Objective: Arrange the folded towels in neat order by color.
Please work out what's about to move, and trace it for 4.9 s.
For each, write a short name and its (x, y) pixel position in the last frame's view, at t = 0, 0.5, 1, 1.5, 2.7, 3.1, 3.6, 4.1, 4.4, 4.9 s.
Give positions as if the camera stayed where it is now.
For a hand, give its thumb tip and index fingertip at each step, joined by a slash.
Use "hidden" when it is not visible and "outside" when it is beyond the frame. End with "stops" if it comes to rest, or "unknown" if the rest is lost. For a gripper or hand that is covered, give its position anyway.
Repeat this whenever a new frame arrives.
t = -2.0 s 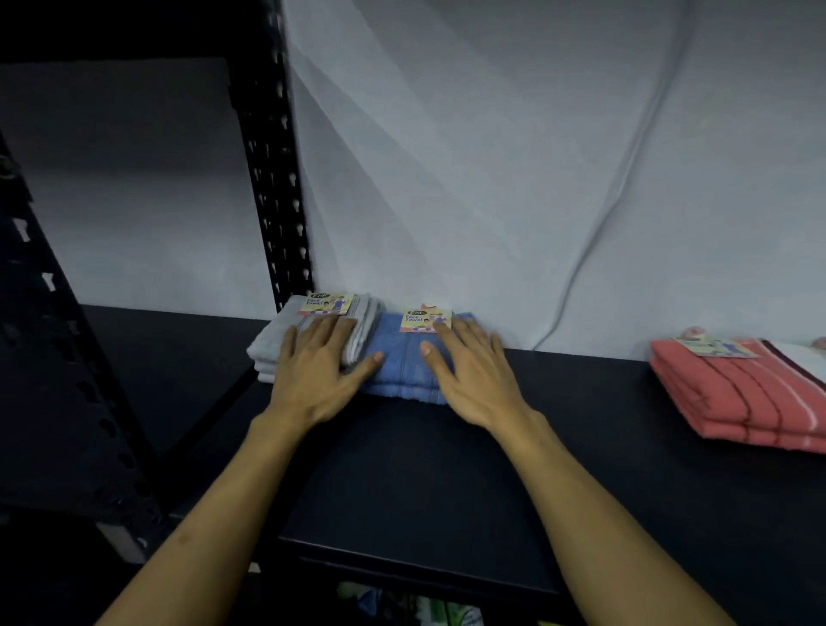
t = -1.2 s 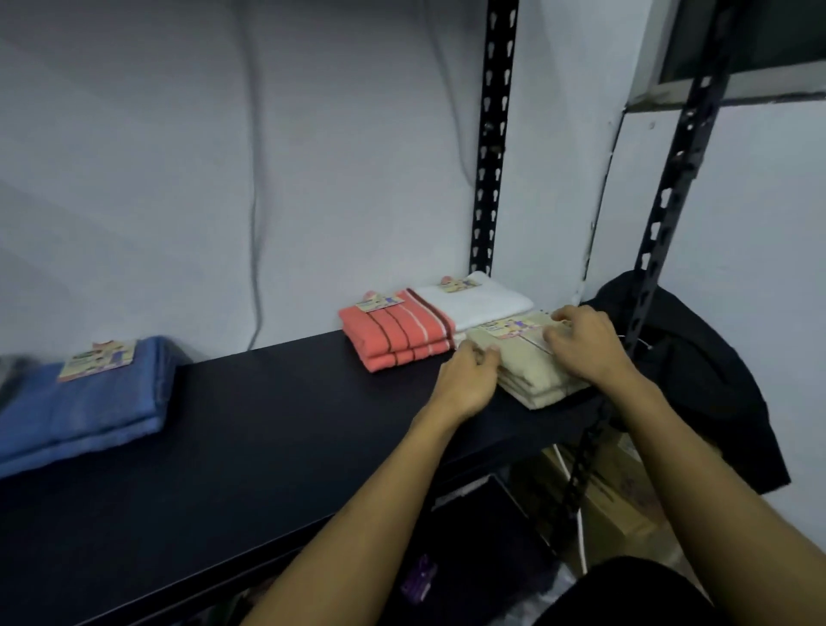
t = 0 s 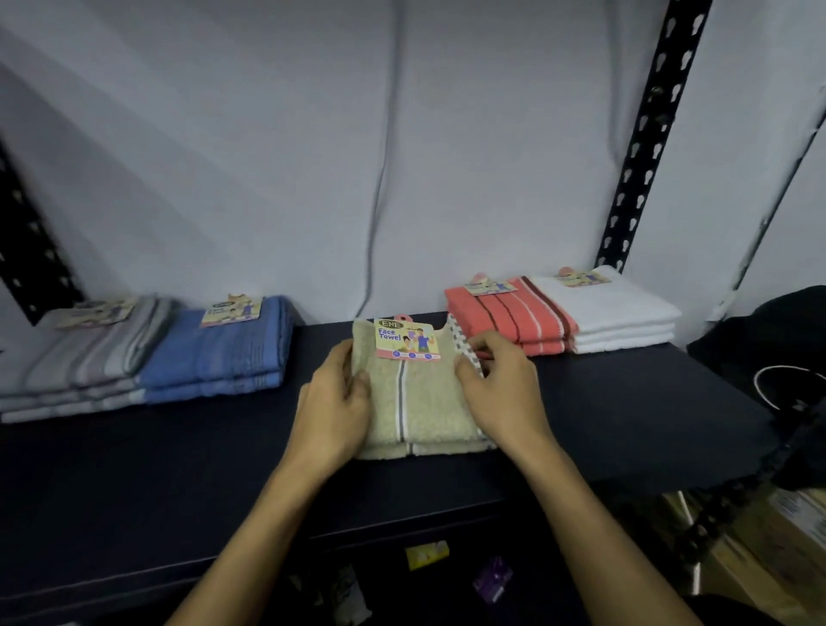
beige folded towel stack: (416, 390) (404, 393) (406, 399) (404, 394) (325, 339) stops
coral striped folded towel stack: (507, 315) (507, 315) (507, 315) (507, 315) (507, 315) (507, 315) (507, 315) (504, 316) (502, 323) (482, 330)
left hand: (362, 372)/(360, 336) (346, 379)/(338, 336) (392, 363)/(369, 333) (379, 360)/(342, 332) (253, 340)/(236, 317) (290, 328)/(274, 303) (305, 326)/(287, 295) (493, 333)/(468, 315) (465, 356)/(467, 316) (406, 311)/(397, 284)
right hand: (462, 359)/(462, 356) (458, 351)/(465, 336) (429, 355)/(438, 327) (438, 356)/(425, 337) (310, 323)/(344, 290) (334, 299)/(358, 278) (401, 282)/(404, 269) (533, 357)/(547, 325) (538, 330)/(556, 308) (514, 317)/(521, 309)

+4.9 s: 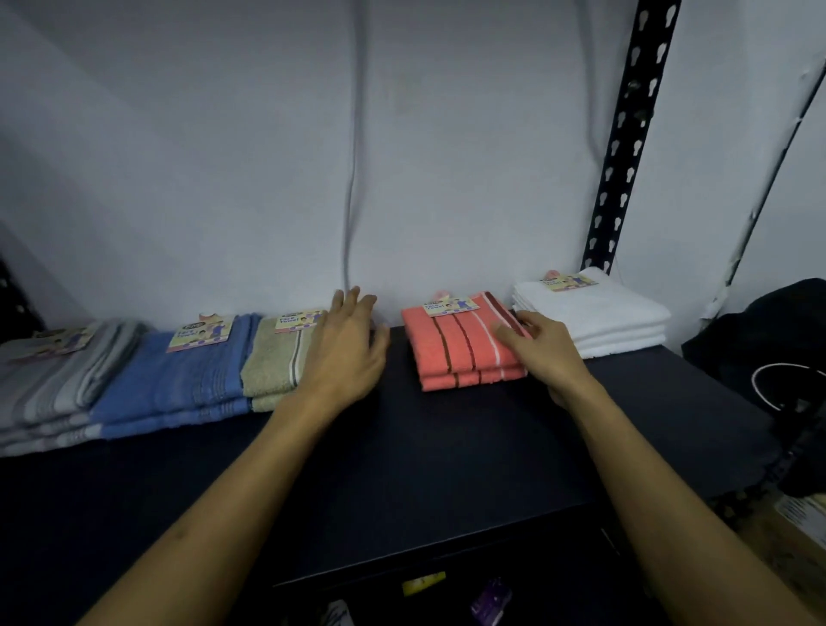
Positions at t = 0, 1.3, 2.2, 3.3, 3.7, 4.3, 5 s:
coral striped folded towel stack: (465, 341) (414, 336) stops
white folded towel stack: (594, 314) (594, 314) (594, 314) (562, 316) (533, 321) (525, 324) (517, 322)
left hand: (381, 326)/(372, 298) (388, 343)/(348, 311) (355, 331)/(349, 316) (541, 324)/(535, 290) (451, 311)/(435, 307) (453, 313)/(438, 298) (451, 312)/(434, 295)
right hand: (496, 326)/(504, 317) (447, 308)/(455, 278) (426, 253)/(411, 256) (597, 308)/(610, 303) (580, 319)/(579, 296) (551, 302)/(545, 296) (541, 295)/(531, 282)

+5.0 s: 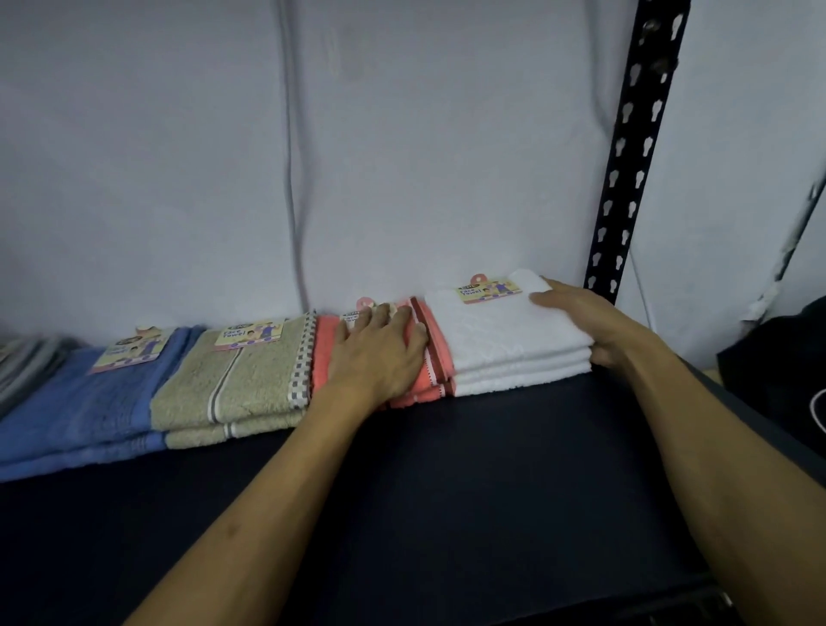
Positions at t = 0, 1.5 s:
left hand: (418, 324)/(404, 302) (440, 329)/(406, 292)
right hand: (533, 300)/(523, 284) (446, 320)/(455, 288)

